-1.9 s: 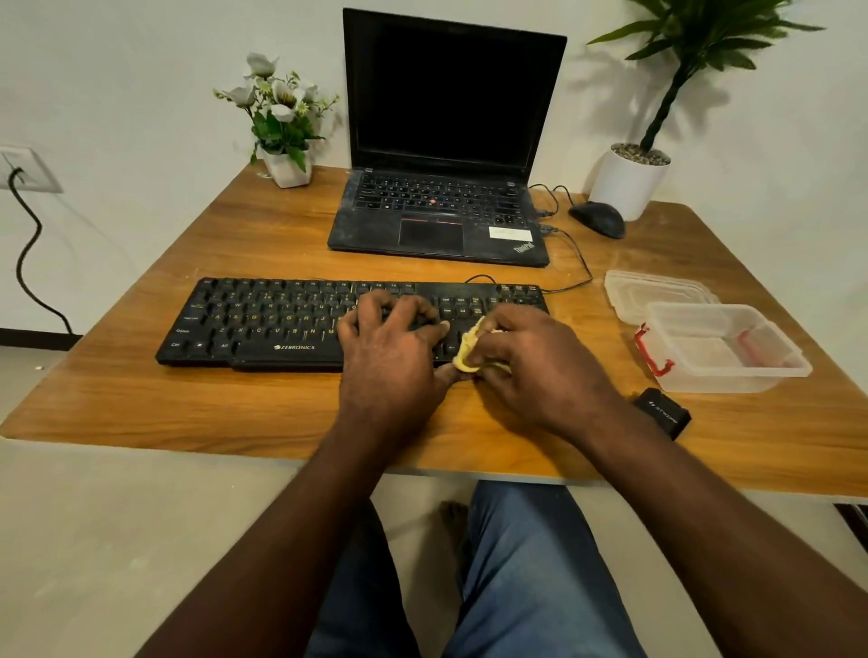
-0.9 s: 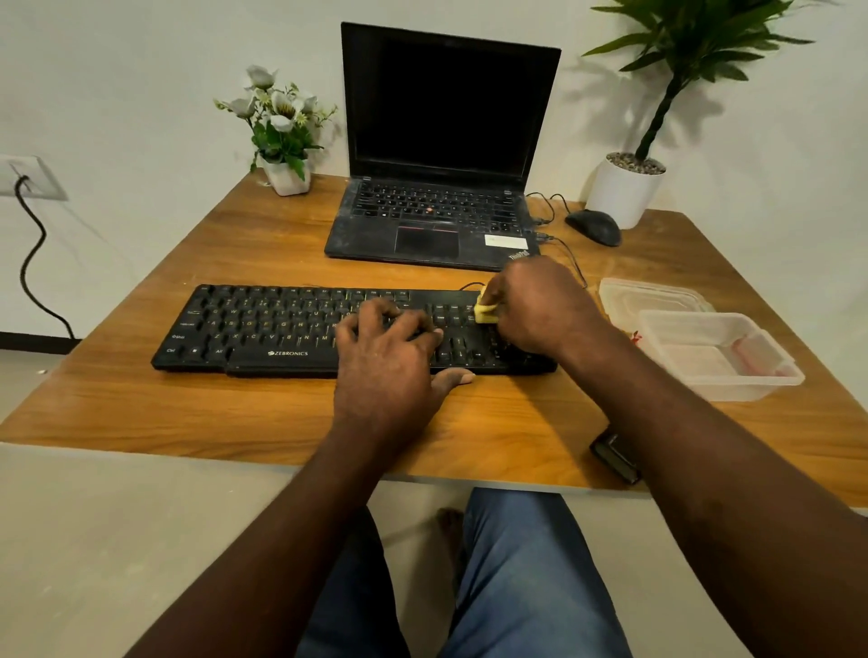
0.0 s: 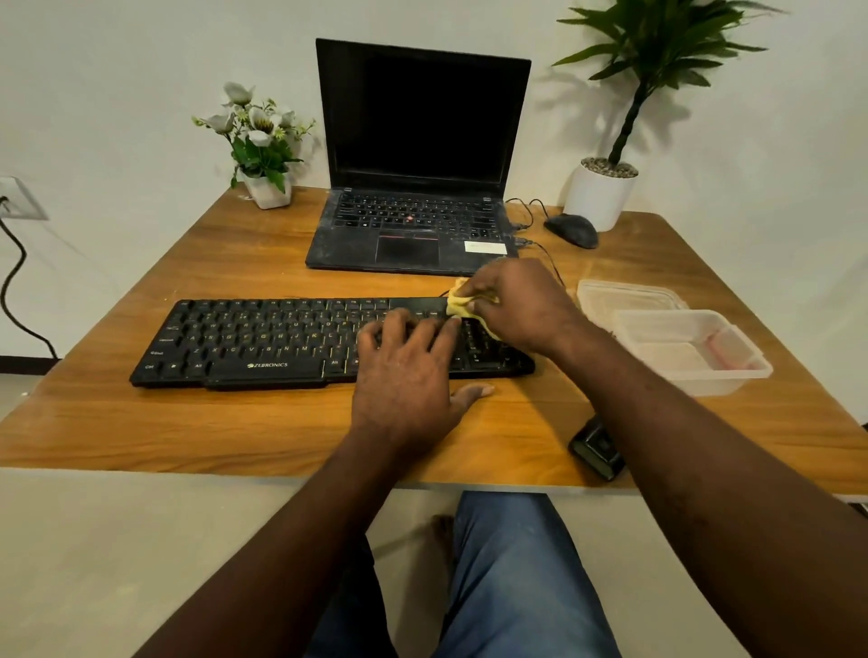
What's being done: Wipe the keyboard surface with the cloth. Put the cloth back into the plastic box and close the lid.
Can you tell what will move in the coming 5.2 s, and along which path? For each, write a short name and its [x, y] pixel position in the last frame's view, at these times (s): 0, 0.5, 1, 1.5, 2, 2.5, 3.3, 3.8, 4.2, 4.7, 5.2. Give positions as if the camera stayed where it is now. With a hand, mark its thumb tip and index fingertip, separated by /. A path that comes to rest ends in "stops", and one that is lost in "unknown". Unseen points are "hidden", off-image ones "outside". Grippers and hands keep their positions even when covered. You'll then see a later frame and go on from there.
yellow cloth: [465, 303] [508, 358] [557, 338] [509, 296] [527, 363] [525, 397] [562, 391] [502, 446] stops
black external keyboard: [335, 341] [335, 341] [335, 341] [335, 341] [335, 341] [335, 341] [335, 341] [335, 341] [337, 338] [396, 298] [400, 297]
left hand: [491, 379]/[449, 318] [483, 369]/[451, 332] [499, 368]/[452, 335] [495, 366]/[449, 332] [494, 369]/[453, 331] [492, 372]/[455, 330] [552, 325]/[549, 348] [484, 422]/[455, 395] [363, 374]/[344, 339] [416, 327]/[403, 298] [444, 360]/[420, 357]
right hand: [472, 302]/[457, 288] [512, 353]/[491, 345] [554, 337]/[537, 329] [518, 295]/[497, 278] [525, 354]/[509, 343] [526, 388]/[507, 376] [574, 380]/[567, 309] [513, 424]/[506, 389] [451, 369]/[446, 319] [495, 334]/[493, 297] [488, 370]/[486, 340]

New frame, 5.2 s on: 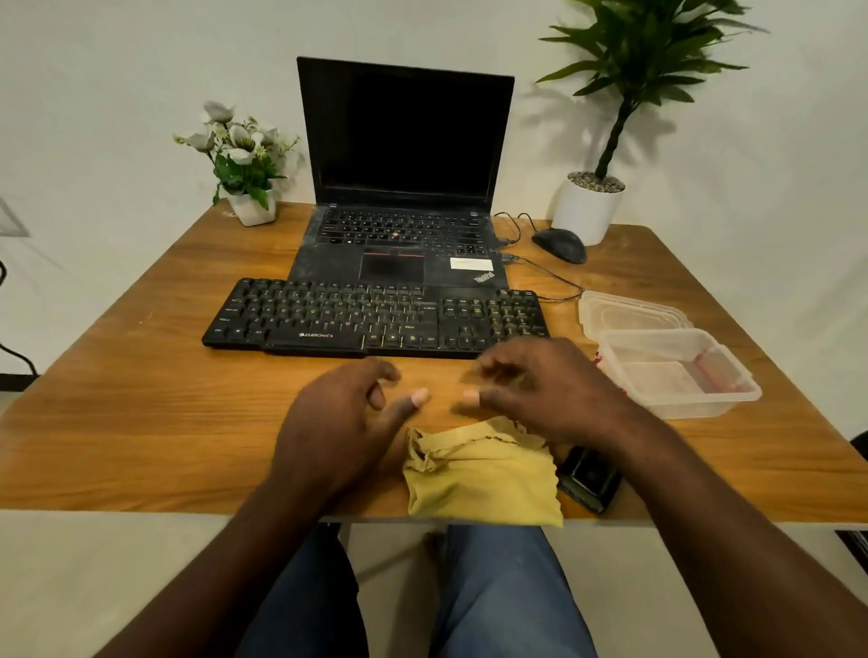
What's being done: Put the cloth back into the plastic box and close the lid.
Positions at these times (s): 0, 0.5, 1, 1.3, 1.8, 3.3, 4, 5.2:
yellow cloth: [483, 476] [491, 453] [688, 372] [689, 372] [670, 366] [760, 353] stops
small black rectangular gadget: [591, 476] [591, 476] [591, 476] [591, 476] [591, 476] [666, 457] [675, 370] [671, 378]
clear plastic lid: [632, 315] [632, 315] [632, 315] [632, 315] [632, 315] [632, 315] [632, 315] [683, 314]
left hand: [421, 390]/[400, 383] [464, 414]/[443, 420] [632, 357]/[624, 320] [639, 358]/[647, 344] [626, 337]/[631, 312] [661, 483]/[636, 420] [658, 369]/[647, 342] [652, 314]/[653, 293]
right hand: [468, 397]/[468, 364] [493, 432]/[505, 415] [717, 342]/[715, 321] [694, 352]/[697, 329] [680, 342]/[685, 319] [673, 508]/[644, 423] [675, 388]/[668, 357] [830, 317]/[788, 307]

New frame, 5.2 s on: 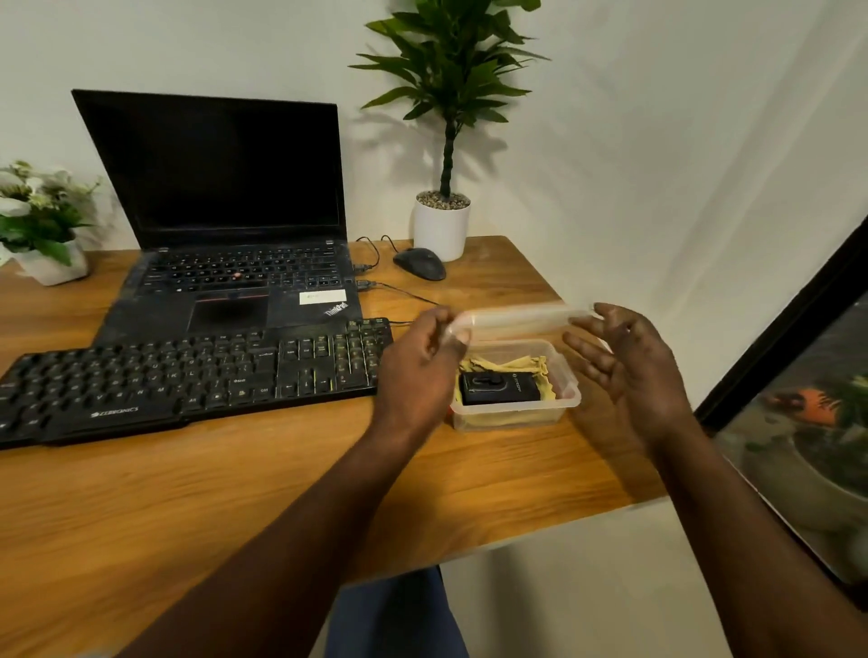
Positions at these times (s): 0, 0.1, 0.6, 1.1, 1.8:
small black rectangular gadget: [499, 388] [499, 388] [499, 388] [497, 390] [471, 354]
clear plastic lid: [519, 320] [527, 348] [506, 374] [508, 380] [475, 342]
clear plastic box with red clips: [514, 392] [514, 392] [510, 405] [509, 406] [477, 369]
left hand: [468, 331]/[471, 309] [469, 369]/[480, 329] [496, 392]/[456, 337] [495, 423]/[459, 346] [446, 391]/[430, 338]
right hand: [616, 312]/[593, 304] [633, 319]/[583, 321] [569, 388]/[571, 372] [546, 397]/[566, 384] [516, 355]/[531, 332]

